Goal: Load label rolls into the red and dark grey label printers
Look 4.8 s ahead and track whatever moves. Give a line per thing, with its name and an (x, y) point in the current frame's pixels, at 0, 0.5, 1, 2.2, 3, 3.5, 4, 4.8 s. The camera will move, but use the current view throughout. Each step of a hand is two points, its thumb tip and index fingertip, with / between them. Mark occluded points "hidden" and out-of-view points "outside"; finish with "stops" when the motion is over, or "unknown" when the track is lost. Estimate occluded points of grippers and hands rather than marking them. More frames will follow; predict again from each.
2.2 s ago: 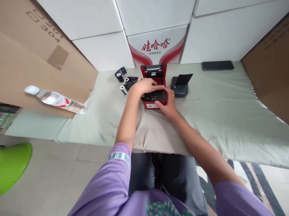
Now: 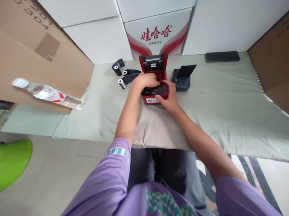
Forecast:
left hand: (160, 85)/(156, 89) (154, 86)/(154, 89) (157, 86)/(154, 88) (159, 85)/(153, 87) (159, 80)/(158, 79) (159, 84)/(158, 80) (151, 86)/(154, 85) (153, 85)/(155, 86)
right hand: (154, 97)/(162, 81) (153, 97)/(161, 81) (153, 97)/(162, 81) (153, 97)/(161, 81) (153, 97)/(161, 81) (153, 97)/(161, 81) (158, 96)/(167, 76) (166, 49)/(161, 57)

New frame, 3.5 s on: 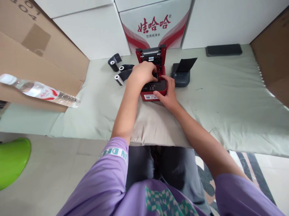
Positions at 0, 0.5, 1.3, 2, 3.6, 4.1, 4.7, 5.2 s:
left hand: (158, 80)/(157, 76) (149, 82)/(152, 80) (150, 80)/(153, 81) (145, 68)/(146, 70) (147, 80)/(158, 75) (147, 77)/(150, 68) (144, 74)/(144, 67) (141, 73)/(141, 66)
right hand: (151, 93)/(160, 76) (156, 92)/(166, 71) (164, 40)/(159, 50) (158, 54)/(158, 64) unknown

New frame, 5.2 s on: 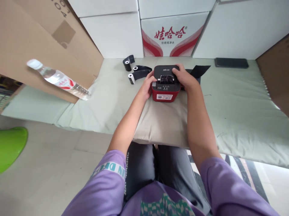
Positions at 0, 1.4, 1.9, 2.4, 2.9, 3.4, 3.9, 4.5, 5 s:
red label printer: (166, 84) (166, 84) (166, 85) (168, 80) (170, 55) (169, 60) stops
dark grey label printer: (187, 85) (187, 85) (187, 85) (187, 85) (187, 85) (187, 85) (187, 76) (163, 88) (166, 93)
left hand: (155, 74)/(155, 68) (154, 75)/(154, 68) (155, 80)/(156, 73) (158, 74)/(159, 62) (158, 55)/(158, 45) (162, 64)/(158, 55) (159, 85)/(161, 77) (159, 81)/(162, 83) (157, 84)/(161, 84)
right hand: (171, 69)/(171, 67) (170, 70)/(171, 71) (163, 99)/(175, 81) (163, 91)/(178, 71) (164, 67)/(175, 53) (166, 72)/(175, 59) (181, 81)/(203, 69) (157, 96)/(176, 74) unknown

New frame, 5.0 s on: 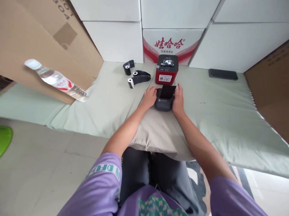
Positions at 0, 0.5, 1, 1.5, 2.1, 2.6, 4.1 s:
black label roll: hidden hidden hidden hidden (166, 94) (164, 95) (117, 62)
left hand: (155, 90)/(160, 90) (156, 92)/(159, 91) (156, 94)/(158, 92) (158, 95)/(162, 87) (157, 88)/(159, 89) (160, 97)/(163, 94) (115, 69)/(116, 71)

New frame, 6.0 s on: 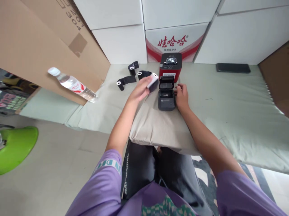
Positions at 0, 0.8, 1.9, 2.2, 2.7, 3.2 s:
dark grey label printer: (167, 98) (167, 99) (167, 101) (167, 100) (167, 100) (186, 86)
black and white label roll: (153, 82) (168, 94) hidden hidden hidden hidden
left hand: (152, 73)/(157, 78) (169, 93)/(169, 95) (161, 95)/(165, 86) (163, 95)/(166, 85) (154, 86)/(158, 82) (156, 86)/(159, 85)
right hand: (178, 84)/(177, 85) (178, 84)/(176, 84) (170, 92)/(169, 83) (170, 91)/(172, 81) (163, 108)/(175, 91) (175, 93)/(196, 80)

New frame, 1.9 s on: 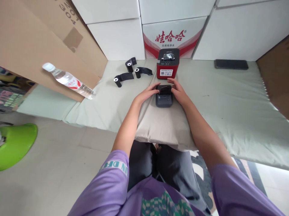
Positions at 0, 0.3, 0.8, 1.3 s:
dark grey label printer: (164, 97) (165, 96) (164, 97) (183, 83)
left hand: (159, 91)/(163, 83) (160, 92)/(163, 82) (151, 83)/(155, 79) (153, 83)/(157, 81)
right hand: (167, 89)/(166, 79) (167, 88)/(169, 77) (160, 104)/(172, 88) (171, 90)/(193, 76)

